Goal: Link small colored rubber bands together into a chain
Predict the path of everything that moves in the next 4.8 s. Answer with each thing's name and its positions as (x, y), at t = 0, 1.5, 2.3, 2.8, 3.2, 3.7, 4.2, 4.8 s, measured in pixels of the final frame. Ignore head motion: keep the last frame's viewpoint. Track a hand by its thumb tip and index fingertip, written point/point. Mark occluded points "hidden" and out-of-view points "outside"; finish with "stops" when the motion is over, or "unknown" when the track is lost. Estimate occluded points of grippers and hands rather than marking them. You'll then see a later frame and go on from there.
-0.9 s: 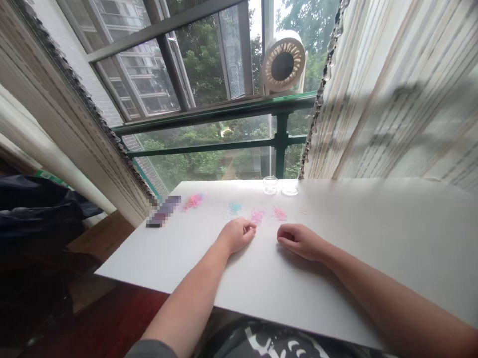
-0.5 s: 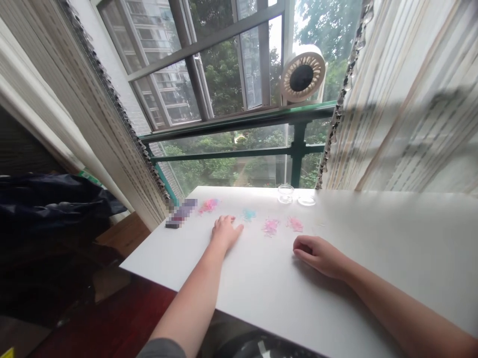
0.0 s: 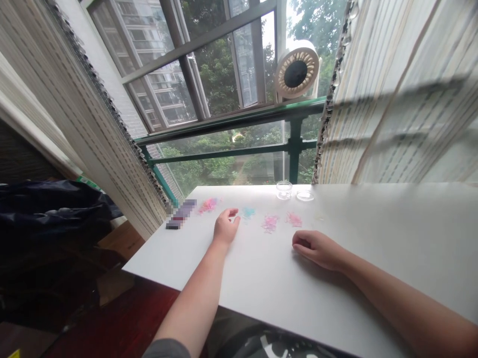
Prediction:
small pink rubber band: (238, 213) (266, 217) (266, 220) (267, 221) (265, 219) hidden hidden hidden
left hand: (238, 218)/(238, 212) (265, 221)/(266, 216) (265, 221)/(266, 220) (266, 221)/(266, 221) (263, 221)/(265, 221) (242, 208)/(244, 206) (255, 230)/(256, 224) (245, 221)/(247, 222)

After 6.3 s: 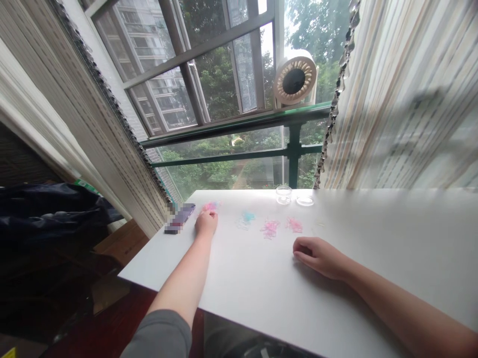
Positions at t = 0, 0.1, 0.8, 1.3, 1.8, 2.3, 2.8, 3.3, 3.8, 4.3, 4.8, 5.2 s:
small pale blue rubber band: hidden hidden hidden (294, 248) (295, 251) (293, 247) (294, 248) (294, 249) (293, 250) (293, 250) (292, 250) (262, 227)
left hand: (215, 216)/(216, 216) (215, 216)/(216, 216) (221, 213)/(222, 214) (293, 250)/(292, 251) (295, 254)/(295, 255) (291, 245)/(289, 251) (291, 246)/(288, 251) (292, 248)/(288, 253) (290, 250)/(289, 255) (290, 251)/(289, 254) (287, 249)/(287, 253) (258, 227)/(259, 230)

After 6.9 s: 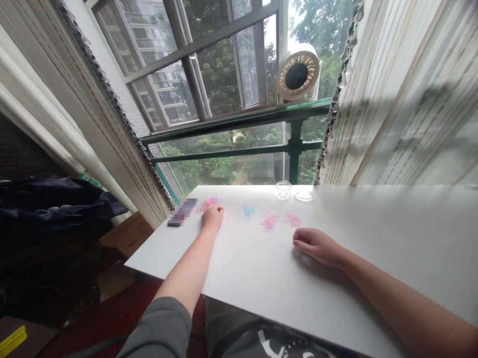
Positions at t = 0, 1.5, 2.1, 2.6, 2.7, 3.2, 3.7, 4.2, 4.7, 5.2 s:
small yellow rubber band: hidden (290, 230) (293, 238) stops
left hand: (221, 211)/(222, 211) (289, 231)/(290, 232) (292, 237)/(295, 238) (292, 235)/(294, 238) (292, 235)/(294, 237) (294, 238)/(295, 238) stops

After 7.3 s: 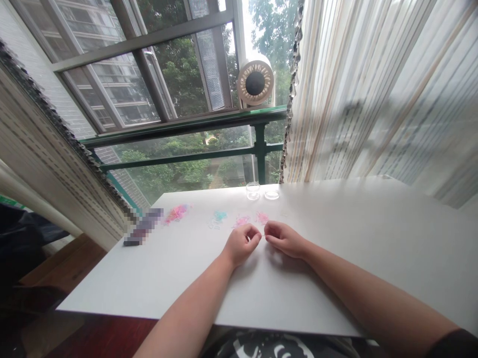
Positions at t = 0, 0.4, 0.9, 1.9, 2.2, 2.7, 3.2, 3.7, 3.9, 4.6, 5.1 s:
small yellow rubber band: (263, 236) (263, 236) (265, 235) (281, 215) (262, 230) (287, 213) (294, 213) (286, 216) stops
left hand: (260, 236)/(260, 239) (261, 236)/(260, 239) (260, 236)/(260, 239) (257, 231)/(257, 234) (259, 233)/(260, 234) (257, 233)/(257, 235) (257, 233)/(257, 235) (258, 234)/(258, 236) (246, 230)/(247, 231) (192, 225)/(183, 222) (186, 226)/(179, 221)
right hand: (266, 240)/(270, 239) (269, 240)/(271, 240) (274, 238)/(272, 239) (282, 216)/(280, 218) (265, 235)/(265, 238) (289, 213)/(287, 216) (296, 211)/(294, 213) (266, 244)/(276, 249) (265, 246)/(276, 249) stops

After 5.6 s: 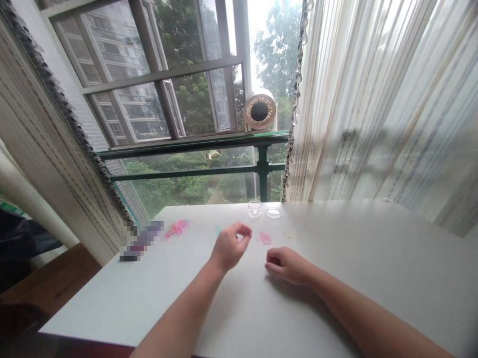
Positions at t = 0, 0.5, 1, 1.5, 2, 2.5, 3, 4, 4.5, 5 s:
small colored rubber band: (250, 235) (266, 262) stops
left hand: (248, 237)/(251, 235) (262, 263)/(268, 262) (264, 267)/(268, 267) (265, 266)/(267, 265) (264, 262)/(266, 262) (263, 261)/(266, 259) (265, 260)/(266, 261) stops

